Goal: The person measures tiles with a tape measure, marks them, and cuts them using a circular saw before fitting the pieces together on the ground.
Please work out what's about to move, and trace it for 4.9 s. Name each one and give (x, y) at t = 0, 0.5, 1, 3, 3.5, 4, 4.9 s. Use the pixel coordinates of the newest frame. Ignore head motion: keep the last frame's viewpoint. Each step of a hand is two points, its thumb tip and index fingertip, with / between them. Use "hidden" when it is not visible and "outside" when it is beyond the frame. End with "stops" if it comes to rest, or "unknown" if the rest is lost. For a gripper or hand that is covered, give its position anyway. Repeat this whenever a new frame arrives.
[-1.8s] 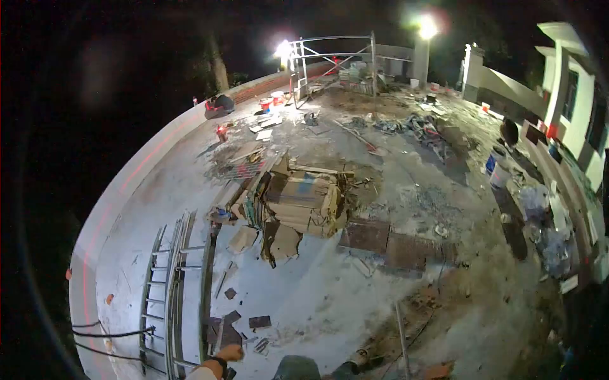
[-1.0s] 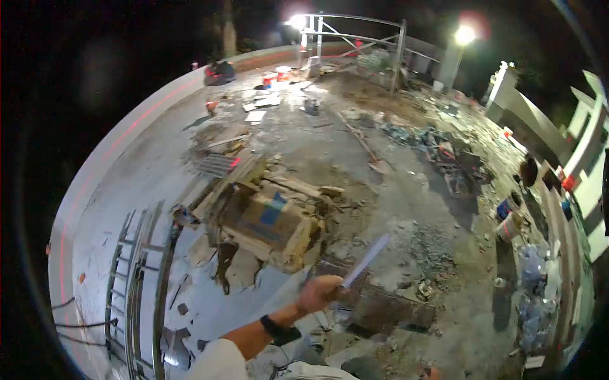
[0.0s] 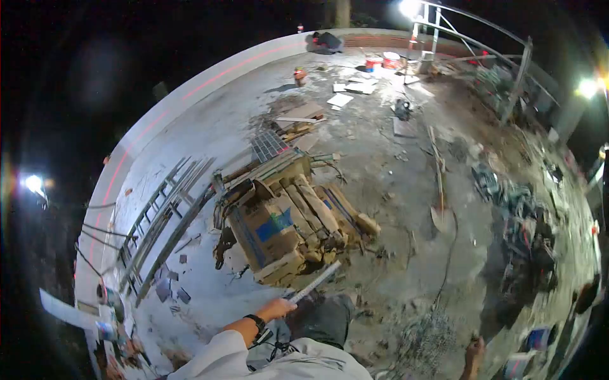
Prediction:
tape measure blade: (315, 283) (371, 186) (355, 175) hidden hidden (303, 107) (282, 104)
large white textured tile: (301, 115) (301, 115) (301, 115) hidden hidden (304, 122) (308, 87)
left hand: (295, 308)/(284, 311) (357, 205)/(348, 214) (352, 186)/(347, 197) unknown
right hand: (469, 346)/(468, 347) (439, 282)/(439, 284) (452, 207)/(451, 211) unknown

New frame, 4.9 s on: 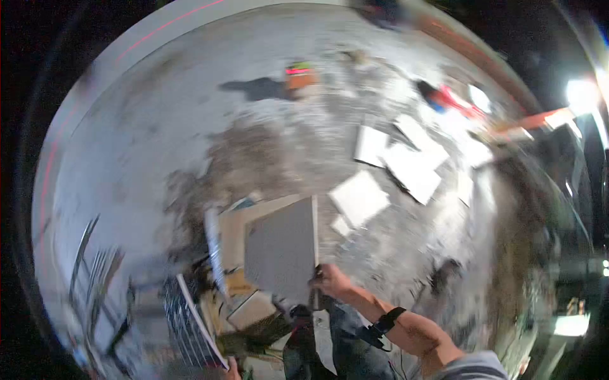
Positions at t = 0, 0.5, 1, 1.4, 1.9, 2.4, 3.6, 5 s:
tape measure blade: (202, 321) (461, 271) (475, 213) (507, 124) (432, 147) (445, 182) (430, 158) (452, 157)
large white textured tile: (283, 249) (446, 257) (442, 255) (470, 220) (464, 201) (472, 199) (435, 207) (462, 194)
white cut tile piece: (419, 179) (419, 179) (419, 179) (419, 179) (419, 179) (419, 179) (407, 176) (432, 180)
left hand: (237, 356)/(235, 353) (431, 290)/(417, 277) (467, 258)/(460, 257) (505, 205)/(486, 191) (434, 160)/(425, 154) (437, 183)/(428, 177) (418, 163)/(411, 158) (440, 169)/(436, 162)
right hand: (312, 283)/(313, 275) (418, 305)/(418, 305) (444, 288)/(435, 287) (455, 250)/(448, 256) (472, 236)/(465, 243) (478, 237)/(473, 243) (465, 242)/(463, 247) (449, 207)/(448, 206)

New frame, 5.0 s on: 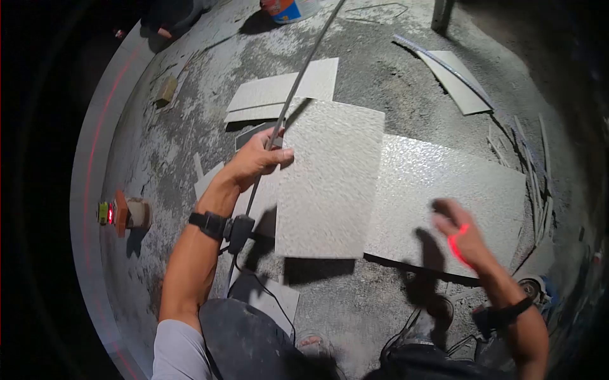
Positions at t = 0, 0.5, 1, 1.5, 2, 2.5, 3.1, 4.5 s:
tape measure blade: (303, 71) (331, 53) (395, 57) (337, 42) (394, 103) (416, 134) (437, 150) (458, 228)
white cut tile piece: (328, 180) (370, 206) (363, 218) (402, 220) (421, 222) (445, 216) (449, 216) (436, 212)
left hand: (294, 154)/(287, 134) (320, 144)/(311, 123) (361, 166)/(343, 147) (307, 125)/(311, 130) (338, 162)/(336, 163) (343, 181)/(339, 183) (374, 190)/(363, 193) (431, 232)/(430, 225)
right hand: (438, 218)/(438, 203) (397, 252)/(397, 235) (387, 275)/(391, 253) (436, 255)/(433, 244) (448, 250)/(446, 235) (476, 237)/(474, 228) (483, 237)/(492, 242) (486, 241)/(489, 242)

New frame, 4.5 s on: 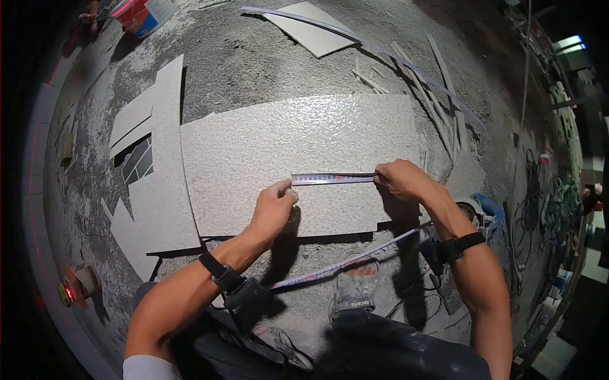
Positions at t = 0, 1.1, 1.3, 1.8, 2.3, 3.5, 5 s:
tape measure blade: (333, 178) (333, 180) (336, 179) (386, 135) (377, 140) (346, 157) (367, 145)
white cut tile piece: (131, 237) (131, 237) (131, 237) (131, 237) (131, 237) (131, 237) (134, 252)
left hand: (295, 194)/(297, 186) (299, 194)/(299, 182) (297, 197)/(297, 181) (266, 195)/(268, 177) (263, 188)/(252, 166) (290, 207)/(244, 165) (136, 271)/(138, 267)
right hand: (378, 180)/(384, 180) (381, 183)/(382, 180) (385, 184)/(386, 179) (418, 162)/(421, 160) (398, 177)/(401, 181) (369, 198)/(371, 197) (383, 196)/(388, 181)

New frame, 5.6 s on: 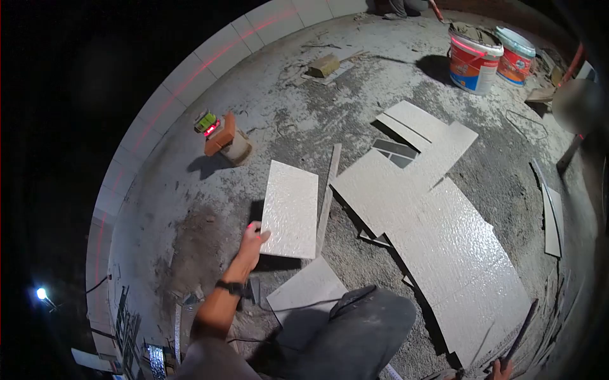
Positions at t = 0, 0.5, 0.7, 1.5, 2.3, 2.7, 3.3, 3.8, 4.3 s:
tape measure blade: (521, 331) (568, 263) (569, 259) (573, 285) (555, 348) hidden outside hidden (562, 313)
white cut tile piece: (476, 296) (476, 296) (476, 296) (476, 296) (476, 296) (458, 286) (462, 288) (463, 254) (447, 241)
white cut tile piece: (290, 209) (420, 200) (468, 250) (509, 293) (523, 315) (524, 350) (514, 355) (530, 359) (510, 364)
left hand: (271, 232)/(269, 226) (331, 222)/(347, 212) (393, 247)/(411, 247) (483, 246)/(481, 240) (501, 274)/(501, 265) (481, 292)/(477, 271) (485, 284)/(482, 273) (486, 253)/(487, 245) (472, 236)/(471, 227)
right hand: (497, 360)/(497, 357) (531, 312)/(529, 308) (525, 313)/(533, 290) (542, 314)/(539, 325) (532, 353)/(528, 358) outside outside outside (539, 350)/(537, 351)

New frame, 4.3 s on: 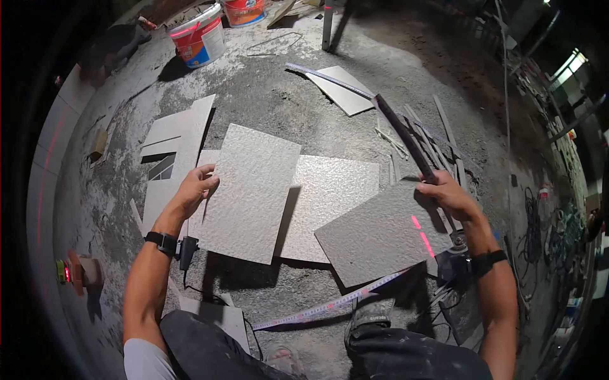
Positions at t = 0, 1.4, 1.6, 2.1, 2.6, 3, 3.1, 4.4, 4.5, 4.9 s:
tape measure blade: (403, 136) (377, 195) (387, 203) (400, 178) (406, 176) (318, 183) (320, 180) (403, 189) (414, 186) (396, 195)
white cut tile piece: (249, 193) (275, 207) (281, 209) (269, 206) (219, 201) (223, 208) (234, 212) (301, 204) stops
white cut tile piece: (385, 233) (347, 217) (351, 218) (350, 214) (350, 214) (350, 214) (350, 214) (364, 210) stops
narrow tile offcut strip: hidden hidden hidden (389, 195) (391, 194) (305, 224) (287, 211) hidden hidden hidden
left hand: (220, 178)/(222, 170) (249, 195)/(249, 186) (256, 201)/(253, 191) (237, 194)/(236, 184) (188, 194)/(188, 185) (192, 197)/(193, 187) (202, 200)/(203, 190) (275, 189)/(270, 180) stops
right hand: (420, 186)/(421, 188) (379, 231)/(386, 232) (380, 239)/(379, 241) (402, 207)/(409, 205) (403, 207)/(405, 210) (310, 226)/(316, 227) (312, 222)/(315, 222) (393, 219)/(395, 225) (403, 215)/(404, 219) (425, 209)/(425, 209)

